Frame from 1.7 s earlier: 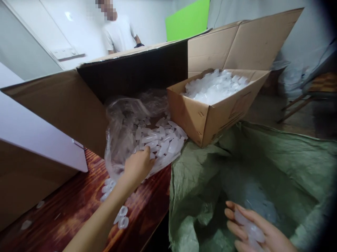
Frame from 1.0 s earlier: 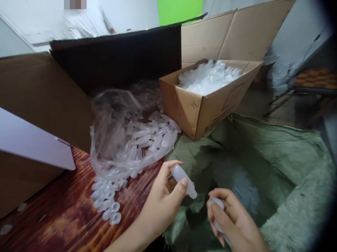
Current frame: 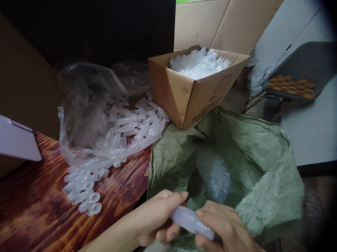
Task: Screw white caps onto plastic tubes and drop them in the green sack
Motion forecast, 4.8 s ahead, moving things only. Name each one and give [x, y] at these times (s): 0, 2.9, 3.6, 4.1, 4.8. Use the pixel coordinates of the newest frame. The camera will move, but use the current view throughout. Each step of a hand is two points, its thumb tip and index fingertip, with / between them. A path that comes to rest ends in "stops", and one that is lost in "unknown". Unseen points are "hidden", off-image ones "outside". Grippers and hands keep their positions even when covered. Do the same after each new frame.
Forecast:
translucent plastic tube: hidden hidden [191, 193] [191, 199] [178, 191]
white plastic cap: hidden [208, 208] [213, 202] [208, 203] [191, 195]
handful of white caps: hidden [222, 221] [231, 216] [223, 214] [212, 200]
left hand: [188, 190]/[183, 219] [116, 127]/[119, 119] [187, 177]/[181, 196] [185, 180]/[177, 202] [170, 171]/[163, 194]
right hand: [205, 238]/[199, 216] [203, 206]/[196, 195] [213, 205]/[208, 194] [209, 211]/[203, 196] [201, 221]/[190, 181]

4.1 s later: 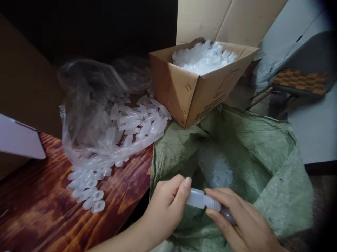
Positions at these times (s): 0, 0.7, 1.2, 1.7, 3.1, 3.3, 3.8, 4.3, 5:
translucent plastic tube: [195, 198] [182, 190] [184, 190] [210, 152] hidden hidden hidden hidden hidden
translucent plastic tube: hidden hidden hidden hidden [193, 188] [195, 190] [196, 199] [218, 156] hidden
white plastic cap: [213, 204] [195, 196] [199, 197] hidden hidden hidden hidden hidden hidden
white plastic cap: hidden hidden hidden hidden [212, 197] [216, 200] [217, 214] [227, 161] hidden
white plastic cap: hidden hidden hidden hidden hidden hidden hidden [268, 183] [232, 175]
handful of white caps: [229, 215] [217, 201] hidden hidden hidden hidden hidden hidden hidden
left hand: [189, 180]/[180, 201] [173, 171]/[166, 193] [174, 170]/[171, 194] [151, 134]/[150, 128] [199, 174]/[198, 190] [200, 179]/[197, 190] [196, 182]/[192, 193] [169, 134]/[165, 127] [164, 131]/[164, 127]
right hand: [214, 211]/[208, 196] [206, 222]/[194, 181] [196, 205]/[196, 200] [241, 167]/[238, 161] [218, 203]/[208, 192] [229, 212]/[210, 199] [219, 227]/[212, 198] [237, 173]/[242, 154] [228, 173]/[219, 174]

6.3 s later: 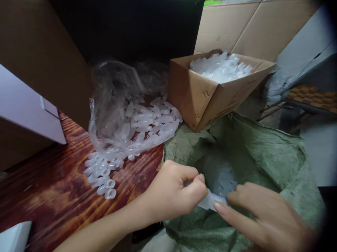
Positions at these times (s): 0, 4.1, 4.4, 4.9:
white plastic cap: hidden hidden [182, 194] [212, 174]
handful of white caps: hidden [170, 212] [194, 209] [226, 186]
left hand: [201, 177]/[183, 192] [128, 130]/[128, 130] [128, 125]/[127, 118] [196, 154]/[183, 161]
right hand: [238, 246]/[218, 201] [161, 198]/[164, 208] [179, 182]/[179, 194] [206, 177]/[207, 170]

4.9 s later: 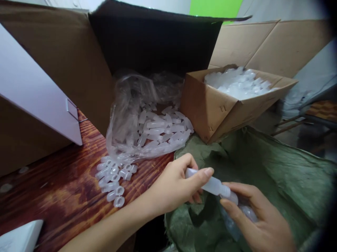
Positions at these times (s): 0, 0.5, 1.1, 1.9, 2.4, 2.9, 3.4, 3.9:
translucent plastic tube: [207, 183] [213, 194] [211, 202] hidden hidden hidden hidden hidden
translucent plastic tube: hidden hidden hidden hidden hidden hidden [218, 201] [219, 214]
white plastic cap: [230, 195] [232, 199] [227, 214] hidden hidden hidden hidden hidden
white plastic cap: hidden hidden hidden hidden hidden [234, 203] [249, 219] [241, 226]
handful of white caps: [247, 212] [251, 211] hidden hidden hidden [260, 246] [275, 243] hidden
left hand: [215, 172]/[199, 177] [214, 173]/[205, 195] [208, 182]/[193, 197] [195, 160]/[192, 154] [152, 137]/[155, 132] [157, 138]/[157, 133] [242, 207]/[216, 198] [224, 192]/[215, 215]
right hand: [223, 198]/[223, 189] [227, 203]/[223, 195] [233, 242]/[227, 204] unknown

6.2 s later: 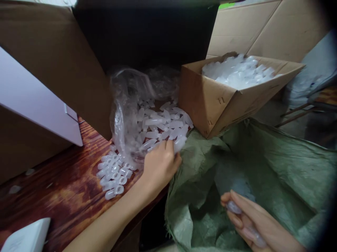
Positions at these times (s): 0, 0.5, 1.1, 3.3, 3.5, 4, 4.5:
translucent plastic tube: [179, 145] [220, 191] [212, 203] [224, 201] [222, 181] hidden hidden
white plastic cap: [234, 206] [267, 194] [245, 212] [251, 217] hidden hidden hidden
white plastic cap: [257, 239] [282, 220] hidden hidden [285, 237] [248, 206] [236, 201]
left hand: [176, 154]/[173, 151] [217, 199]/[225, 194] [217, 184]/[210, 210] [202, 170]/[191, 180] [163, 145]/[162, 147] [169, 148]/[173, 135] [216, 174]/[196, 175]
right hand: [229, 196]/[224, 203] [270, 189]/[254, 185] [251, 218]/[237, 204] [243, 212]/[246, 208] [254, 198]/[247, 192] [239, 200]/[230, 193] [230, 206]/[231, 191]

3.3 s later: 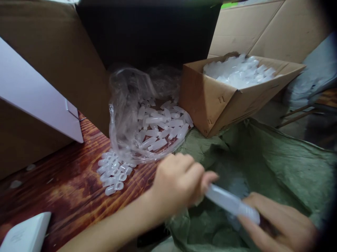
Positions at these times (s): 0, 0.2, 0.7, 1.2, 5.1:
translucent plastic tube: [222, 198] [220, 180] hidden hidden hidden
white plastic cap: hidden [281, 234] [246, 204] [234, 197] hidden
left hand: [201, 167]/[190, 177] [163, 143]/[162, 145] [169, 146]/[173, 133] [215, 171]/[195, 172] [159, 139]/[160, 141]
right hand: [240, 209]/[243, 205] [252, 196]/[245, 190] [237, 197]/[228, 190] [228, 202]/[229, 188] [123, 198]/[128, 207]

